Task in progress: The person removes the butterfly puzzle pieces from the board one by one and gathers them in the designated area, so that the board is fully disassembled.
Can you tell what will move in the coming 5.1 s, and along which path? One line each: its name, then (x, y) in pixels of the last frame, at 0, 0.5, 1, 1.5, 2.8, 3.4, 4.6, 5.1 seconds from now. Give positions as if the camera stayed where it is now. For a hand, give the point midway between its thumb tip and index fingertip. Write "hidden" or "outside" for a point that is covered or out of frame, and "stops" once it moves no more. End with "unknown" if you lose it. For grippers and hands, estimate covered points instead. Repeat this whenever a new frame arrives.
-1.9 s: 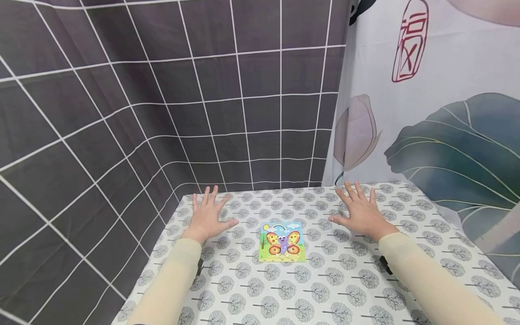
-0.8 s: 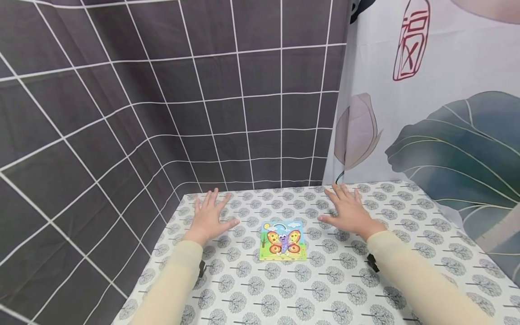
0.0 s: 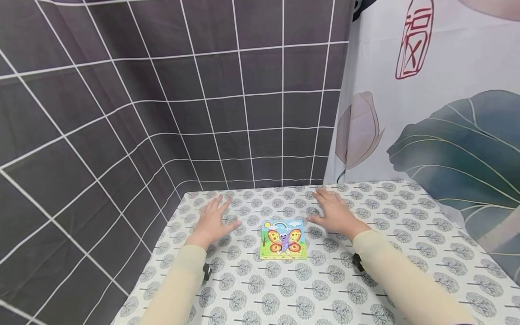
puzzle piece with yellow sun: (271, 228) (271, 228) (271, 228) (271, 228) (269, 227) (270, 226) (273, 225) (286, 222)
left hand: (239, 209) (242, 213) (248, 217) (264, 233) (273, 249) stops
right hand: (314, 205) (306, 208) (296, 213) (286, 220) (276, 230) (277, 229) (281, 222) (295, 219)

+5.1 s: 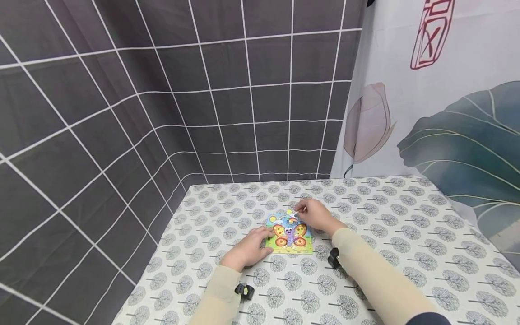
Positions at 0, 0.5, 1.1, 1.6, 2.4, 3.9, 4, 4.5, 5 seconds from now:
puzzle piece with yellow sun: (292, 217) (302, 214) (315, 218) (319, 220) (320, 221) (320, 222) (320, 222) hidden hidden
right hand: (300, 214) (311, 213) (324, 215) (328, 216) (329, 218) (323, 215) (321, 215) (309, 216) (302, 219)

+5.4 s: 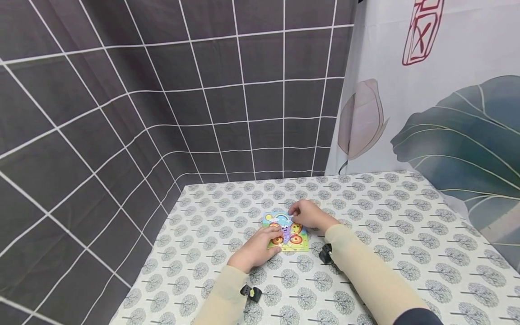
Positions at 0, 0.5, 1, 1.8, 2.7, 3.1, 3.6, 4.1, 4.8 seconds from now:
blue puzzle piece with butterfly antennae: (284, 220) (284, 220) (284, 221) (284, 220) (284, 219) (284, 219) (287, 218) (293, 219) (304, 215)
right hand: (295, 219) (294, 221) (293, 222) (293, 221) (294, 218) (294, 219) (297, 219) (304, 219) (315, 215)

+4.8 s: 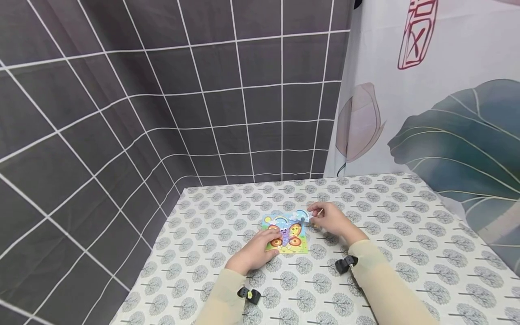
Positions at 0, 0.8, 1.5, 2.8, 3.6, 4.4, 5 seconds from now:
blue puzzle piece with butterfly antennae: (303, 217) (317, 213) (328, 217) (333, 221) (332, 220) hidden hidden
right hand: (314, 217) (329, 213) (340, 217) (345, 221) (340, 216) (321, 220) (306, 221)

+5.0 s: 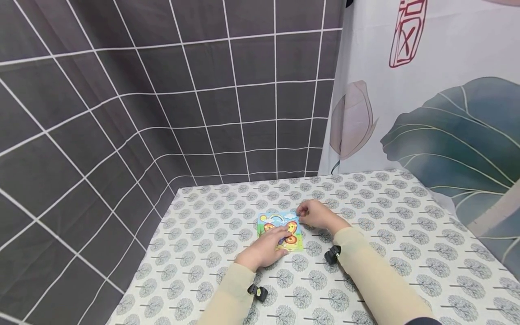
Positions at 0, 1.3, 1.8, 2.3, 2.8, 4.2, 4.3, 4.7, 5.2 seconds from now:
puzzle piece with white cloud: (292, 220) (292, 220) (292, 219) (292, 220) (297, 218) (323, 215) (326, 215) (336, 216) (346, 216)
right hand: (301, 219) (296, 221) (296, 221) (297, 221) (303, 220) (329, 217) (331, 217) (340, 216) (351, 217)

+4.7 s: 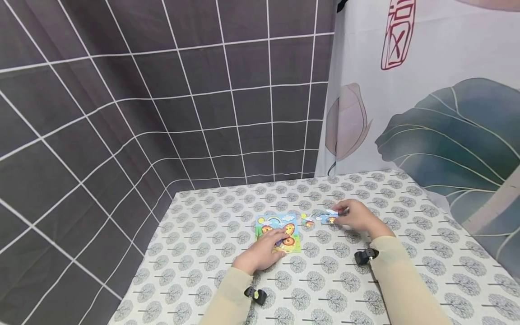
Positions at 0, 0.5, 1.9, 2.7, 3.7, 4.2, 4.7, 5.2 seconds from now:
puzzle piece with white cloud: (332, 217) (342, 216) (347, 219) hidden (347, 218) stops
left hand: (291, 244) (291, 245) (292, 246) (274, 250) (265, 255) stops
right hand: (337, 216) (348, 217) (352, 219) (331, 214) (283, 228) (273, 233) stops

